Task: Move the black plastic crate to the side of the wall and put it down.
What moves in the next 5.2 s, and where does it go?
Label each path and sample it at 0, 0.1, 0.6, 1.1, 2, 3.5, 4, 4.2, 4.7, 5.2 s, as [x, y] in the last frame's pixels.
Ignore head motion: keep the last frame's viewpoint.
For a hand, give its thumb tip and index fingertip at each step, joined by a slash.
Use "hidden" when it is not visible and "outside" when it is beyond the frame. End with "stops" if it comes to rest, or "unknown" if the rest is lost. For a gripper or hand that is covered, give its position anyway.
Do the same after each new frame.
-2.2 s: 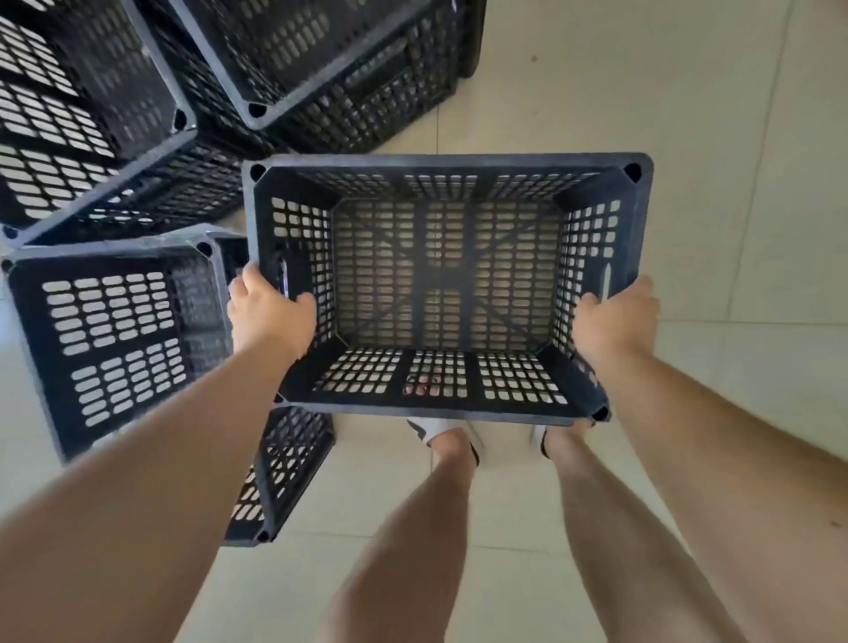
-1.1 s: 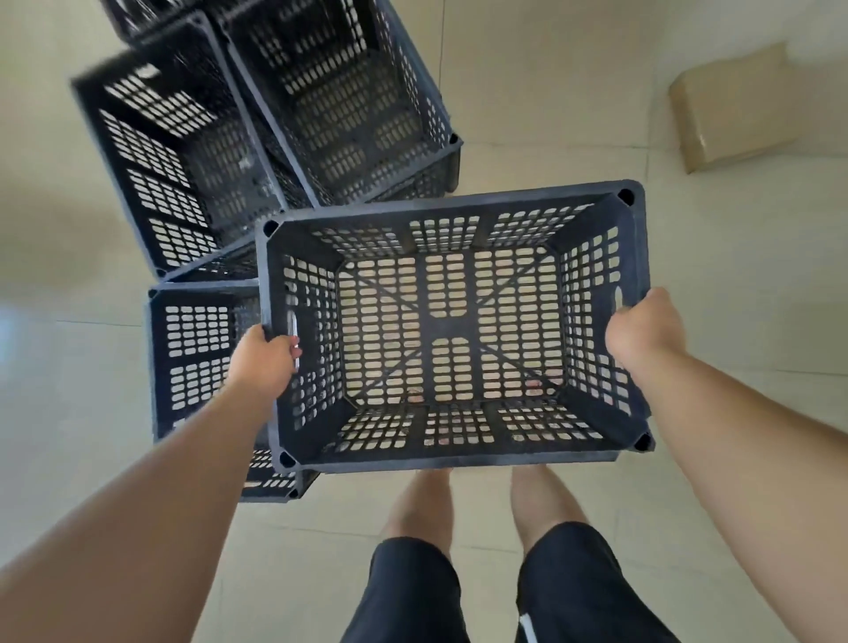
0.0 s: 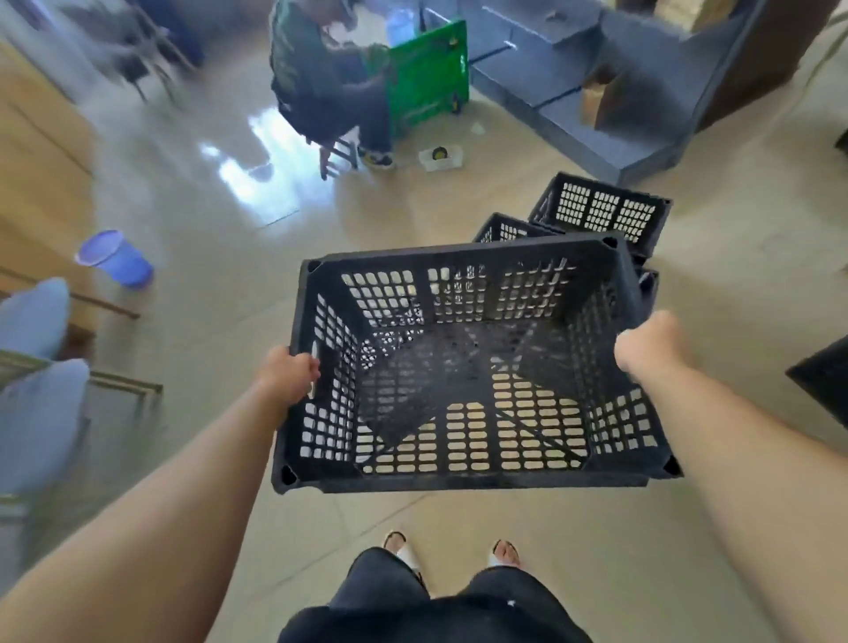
black plastic crate: [466, 371] [440, 377] [232, 485] outside outside outside outside outside outside outside
left hand: [303, 362]/[313, 366] [262, 389]/[272, 392] outside outside outside outside outside outside outside outside
right hand: [630, 342]/[648, 332] [593, 334]/[610, 320] [312, 374]/[333, 358] [60, 499]/[79, 478] outside outside outside outside outside outside

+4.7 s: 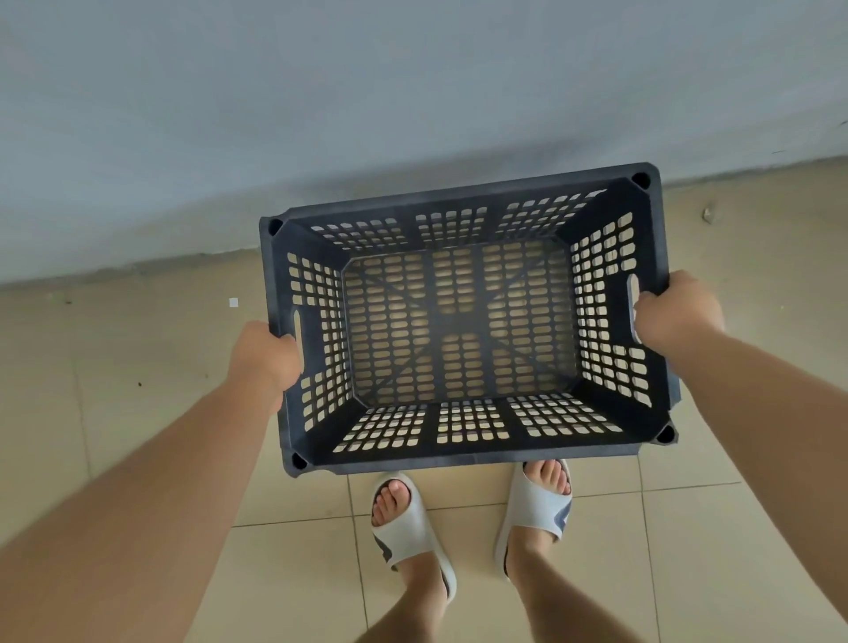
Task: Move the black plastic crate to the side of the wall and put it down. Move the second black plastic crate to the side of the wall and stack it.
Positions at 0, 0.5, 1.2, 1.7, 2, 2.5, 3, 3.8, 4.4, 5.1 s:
black plastic crate: [464, 322] [461, 323] [477, 339] stops
left hand: [281, 338]/[283, 336] [289, 315]/[278, 305] unknown
right hand: [650, 295]/[657, 293] [656, 317]/[692, 286] unknown

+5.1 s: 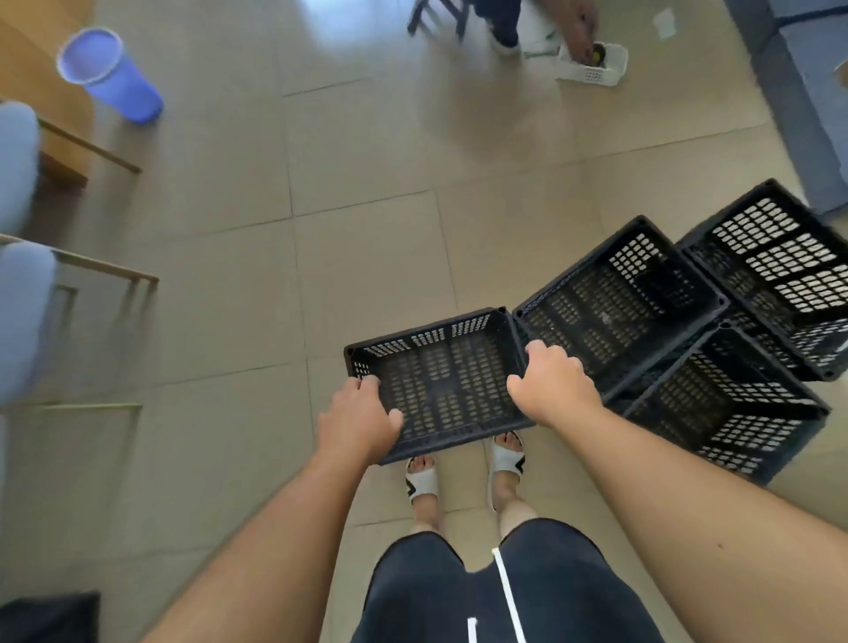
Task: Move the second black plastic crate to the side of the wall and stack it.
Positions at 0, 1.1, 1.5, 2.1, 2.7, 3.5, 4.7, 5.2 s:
black plastic crate: [440, 384] [439, 383] [439, 384] [438, 392] [417, 394] [369, 429] outside outside
left hand: [395, 406]/[376, 382] [373, 408]/[356, 409] [364, 399]/[363, 400] [344, 406]/[344, 409] [264, 435]/[267, 432] [123, 618]/[154, 608] outside outside
right hand: [514, 372]/[531, 351] [513, 369]/[529, 363] [518, 360]/[522, 360] [526, 360]/[530, 363] [557, 344]/[567, 338] [525, 308]/[535, 296] outside outside

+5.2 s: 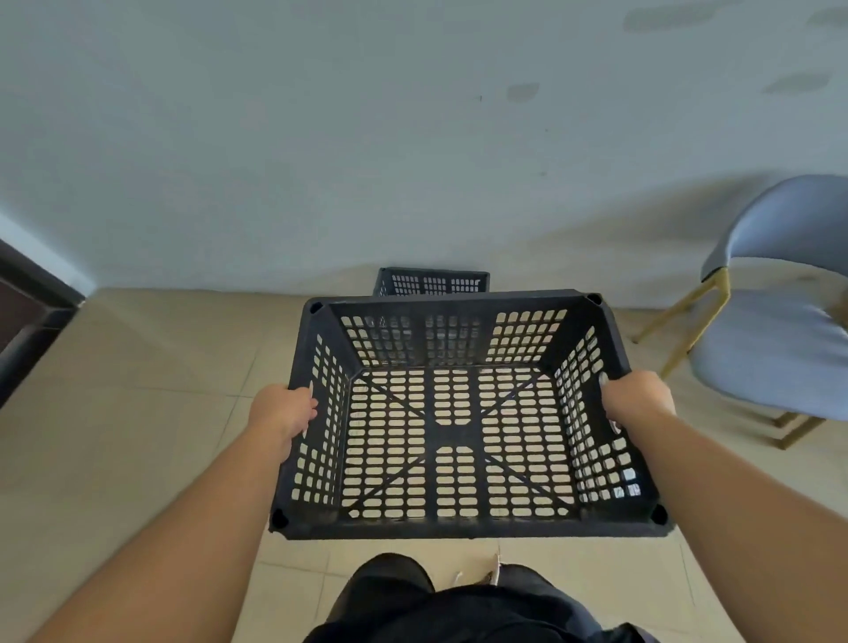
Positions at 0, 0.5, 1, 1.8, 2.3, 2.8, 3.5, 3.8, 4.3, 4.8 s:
black plastic crate: [457, 422] [407, 300] [417, 236] [412, 224] [418, 247] [422, 253] stops
left hand: [302, 394]/[311, 399] [293, 280]/[299, 288] [323, 215]/[326, 224] [338, 215]/[341, 224] [354, 238]/[357, 244] [360, 246]/[362, 250] stops
right hand: [607, 378]/[619, 397] [520, 273]/[527, 286] [511, 219]/[516, 231] [484, 215]/[488, 218] [483, 245]/[487, 249] stops

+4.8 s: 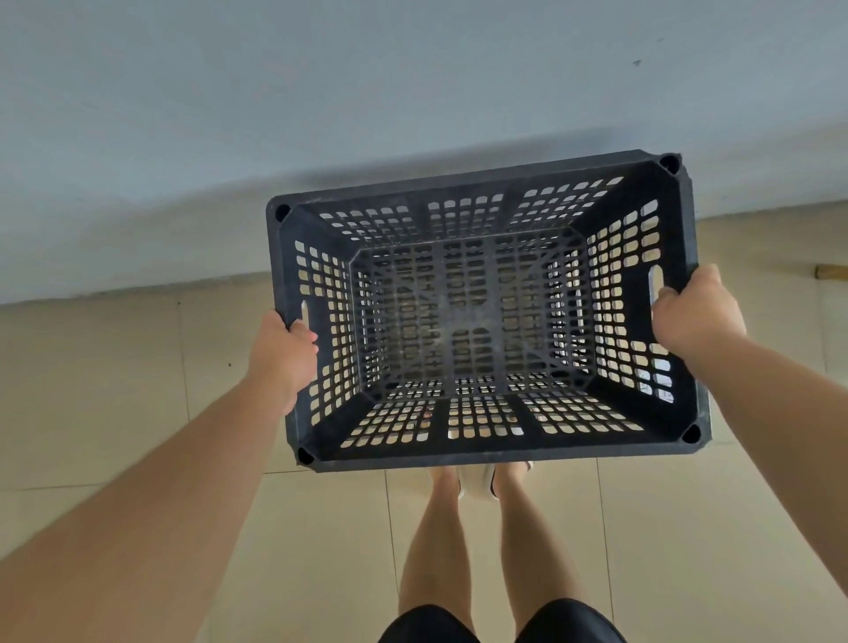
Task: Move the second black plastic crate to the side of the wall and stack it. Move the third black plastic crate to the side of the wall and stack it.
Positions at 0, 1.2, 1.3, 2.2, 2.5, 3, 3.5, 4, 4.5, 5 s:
black plastic crate: [480, 316] [530, 335] [530, 335] [530, 335] hidden hidden hidden hidden hidden hidden
left hand: [293, 323]/[297, 322] [527, 496]/[520, 371] [622, 589]/[605, 412] unknown
right hand: [671, 293]/[682, 284] outside outside unknown

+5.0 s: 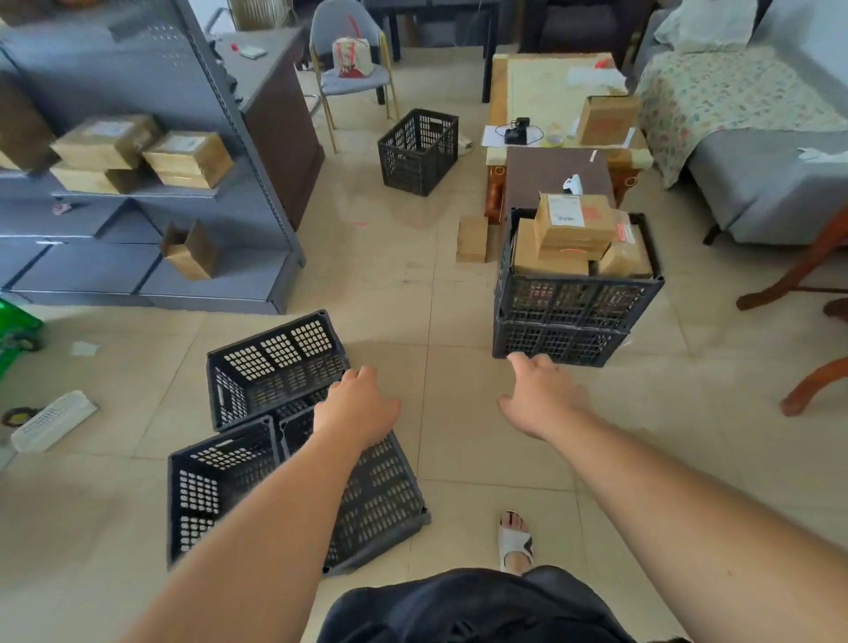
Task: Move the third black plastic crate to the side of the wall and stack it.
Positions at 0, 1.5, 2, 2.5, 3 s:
black plastic crate: [364, 491] [364, 491] [364, 491] [364, 491] [358, 475]
left hand: [394, 396]/[374, 373] [257, 348]/[243, 373] [327, 422]/[327, 445] [353, 494]/[358, 513] [375, 534]/[383, 556]
right hand: [501, 394]/[511, 360] [274, 284]/[261, 281] [290, 352]/[280, 351] [310, 402]/[304, 395] [322, 412]/[316, 403]

